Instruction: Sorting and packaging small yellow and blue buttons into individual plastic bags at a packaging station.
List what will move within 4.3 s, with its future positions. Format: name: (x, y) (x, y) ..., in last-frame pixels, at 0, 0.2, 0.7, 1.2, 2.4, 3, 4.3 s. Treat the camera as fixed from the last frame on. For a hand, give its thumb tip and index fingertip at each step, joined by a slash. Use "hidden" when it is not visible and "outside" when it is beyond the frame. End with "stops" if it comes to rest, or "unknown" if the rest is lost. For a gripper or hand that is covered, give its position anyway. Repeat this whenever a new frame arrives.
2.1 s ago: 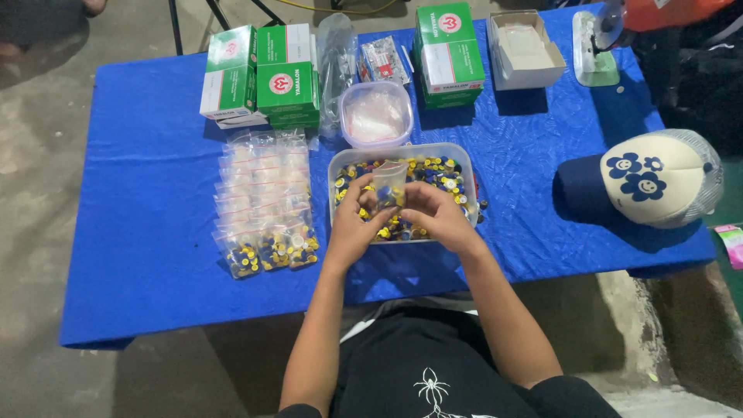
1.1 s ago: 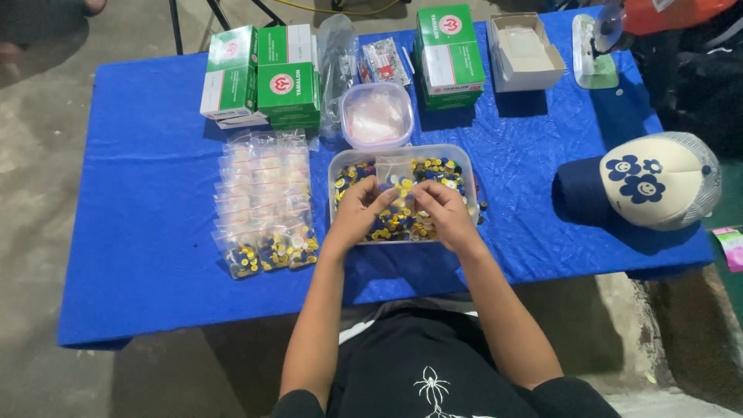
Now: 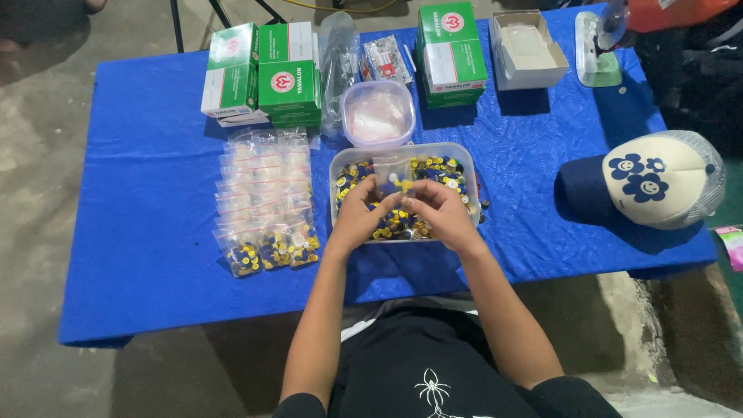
small clear zip bag of buttons: (392, 181) (373, 174) (360, 174) (378, 180) (395, 196) stops
left hand: (406, 194)/(389, 198) (382, 185)/(374, 183) (349, 166)/(368, 154) (392, 186)/(381, 157) (408, 206)/(400, 177) (413, 206)/(401, 178) (404, 200)/(385, 184)
right hand: (400, 200)/(399, 190) (402, 201)/(398, 186) (400, 209)/(394, 197) (425, 185)/(422, 173) (448, 155)/(442, 150) (428, 155)/(404, 150) (389, 224)/(396, 176)

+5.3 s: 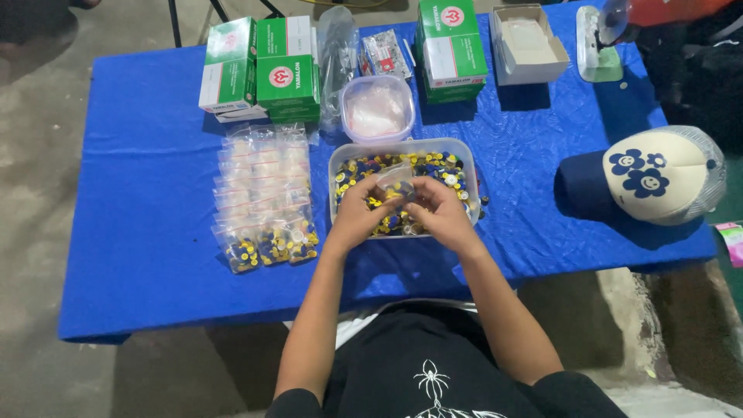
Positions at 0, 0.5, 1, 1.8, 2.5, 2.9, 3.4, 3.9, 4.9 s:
left hand: (405, 202)/(391, 198) (402, 194)/(392, 196) (398, 189)/(391, 178) (378, 182)/(375, 159) (380, 183)/(383, 162) (380, 187)/(389, 172) (381, 178)/(391, 176) (392, 183)/(382, 161) (388, 187)/(386, 185)
right hand: (404, 207)/(400, 183) (407, 194)/(404, 191) (418, 187)/(412, 194) (406, 196)/(400, 184) (409, 199)/(404, 183) (409, 197)/(403, 183) (403, 195)/(400, 183) (406, 195)/(401, 183) (378, 121)/(374, 119)

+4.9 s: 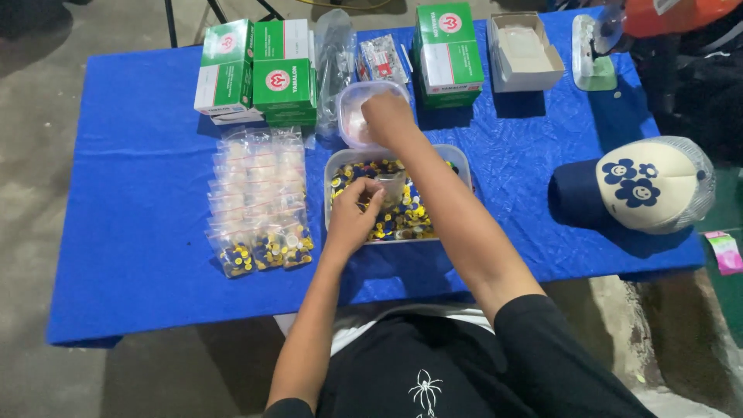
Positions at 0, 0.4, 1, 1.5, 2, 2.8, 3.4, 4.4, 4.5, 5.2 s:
small clear zip bag of buttons: (389, 189) (387, 190) (409, 207) (412, 202) (382, 186) (232, 259) (236, 253) stops
small clear zip bag: hidden hidden hidden hidden hidden hidden hidden hidden (379, 138) (399, 211)
left hand: (384, 192)/(382, 190) (383, 191)/(381, 190) (406, 211)/(406, 204) (403, 216)/(398, 212) (385, 204)/(372, 196) (234, 277)/(218, 266) (254, 265)/(215, 253) (389, 149)/(385, 133) (381, 144)/(380, 138) (395, 210)/(398, 207)
right hand: (375, 125)/(370, 123) (417, 162)/(409, 160) (413, 214)/(415, 209) (414, 212)/(419, 210) (419, 205)/(420, 192) (421, 206)/(419, 200) (418, 205)/(418, 198) (415, 206)/(414, 200) stops

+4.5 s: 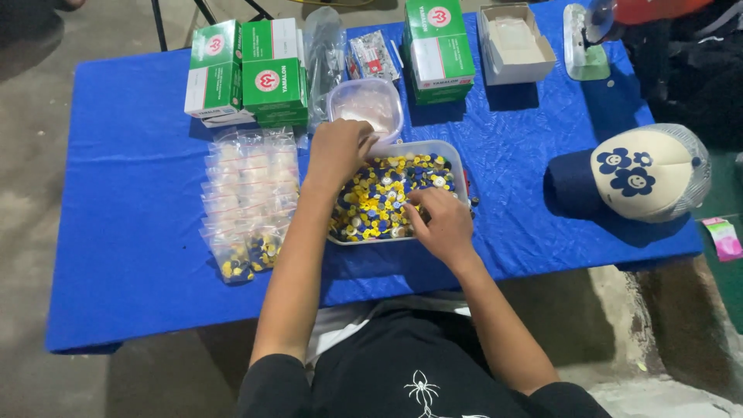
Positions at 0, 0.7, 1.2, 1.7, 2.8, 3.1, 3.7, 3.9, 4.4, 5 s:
small clear zip bag: (369, 135) (391, 208) (384, 195) (388, 210) (387, 191) (396, 189) (393, 198) (389, 198) stops
left hand: (372, 141)/(371, 135) (386, 207)/(390, 204) (393, 214)/(381, 215) (397, 219)/(384, 221) (395, 216)/(383, 222) (391, 214)/(380, 217) (388, 219)/(380, 208) (391, 216)/(381, 211) (393, 221)/(382, 213) (398, 219)/(372, 174)
right hand: (406, 202)/(407, 196) (404, 206)/(405, 199) (393, 218)/(389, 206) (400, 219)/(391, 210) (400, 214)/(395, 210) (402, 210)/(397, 210) (393, 224)/(394, 221) (395, 220)/(394, 220) (406, 208)/(407, 210) (413, 205)/(415, 200)

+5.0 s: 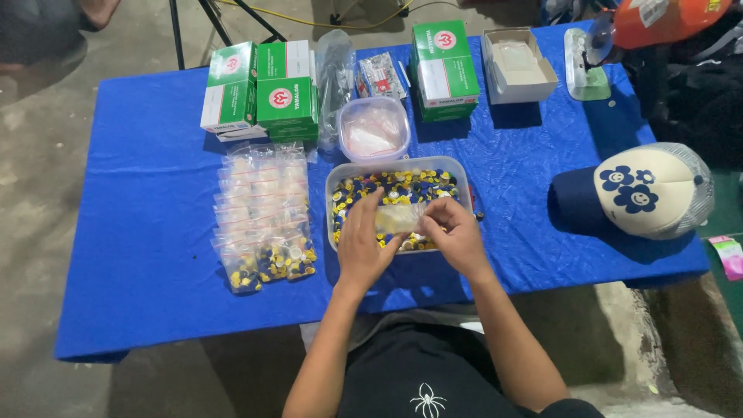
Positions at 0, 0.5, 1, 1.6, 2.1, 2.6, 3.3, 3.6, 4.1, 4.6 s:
small clear zip bag: (398, 217) (400, 213) (397, 214) (396, 216) (403, 224) (400, 225) (381, 211) stops
left hand: (406, 233)/(382, 189) (394, 226)/(375, 192) (377, 216)/(369, 197) (409, 229)/(381, 188) (417, 243)/(409, 199) (406, 225)/(401, 224) (400, 208)/(381, 189) stops
right hand: (421, 219)/(423, 214) (429, 216)/(421, 210) (420, 215)/(415, 214) (414, 216)/(414, 212) (411, 225)/(406, 210) (406, 222)/(400, 216) (409, 216)/(410, 199) (395, 233)/(396, 209) (413, 224)/(400, 217) (417, 214)/(403, 207)

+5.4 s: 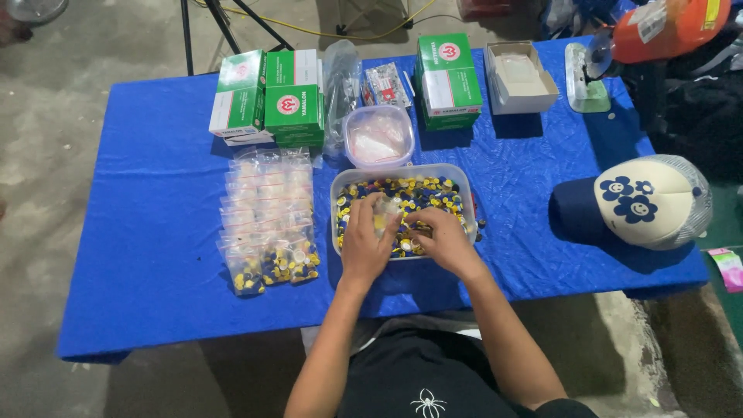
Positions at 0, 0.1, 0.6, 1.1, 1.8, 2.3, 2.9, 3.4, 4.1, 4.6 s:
small clear zip bag: (387, 214) (386, 214) (391, 215) (390, 215) (367, 212) (365, 203) (368, 204) (376, 211) (382, 212) (398, 221)
left hand: (401, 215)/(382, 196) (402, 217)/(381, 195) (407, 218)/(387, 199) (404, 218)/(390, 201) (380, 209)/(365, 189) (365, 195)/(374, 180) (374, 197)/(379, 184) (399, 216)/(381, 192) (402, 222)/(388, 195) (408, 232)/(398, 204)
right hand: (411, 233)/(404, 218) (414, 230)/(403, 215) (416, 216)/(407, 204) (411, 220)/(409, 211) (405, 222)/(406, 198) (418, 216)/(408, 202) (404, 228)/(396, 215) (417, 214)/(409, 191) (418, 209)/(413, 194) (434, 180)/(429, 180)

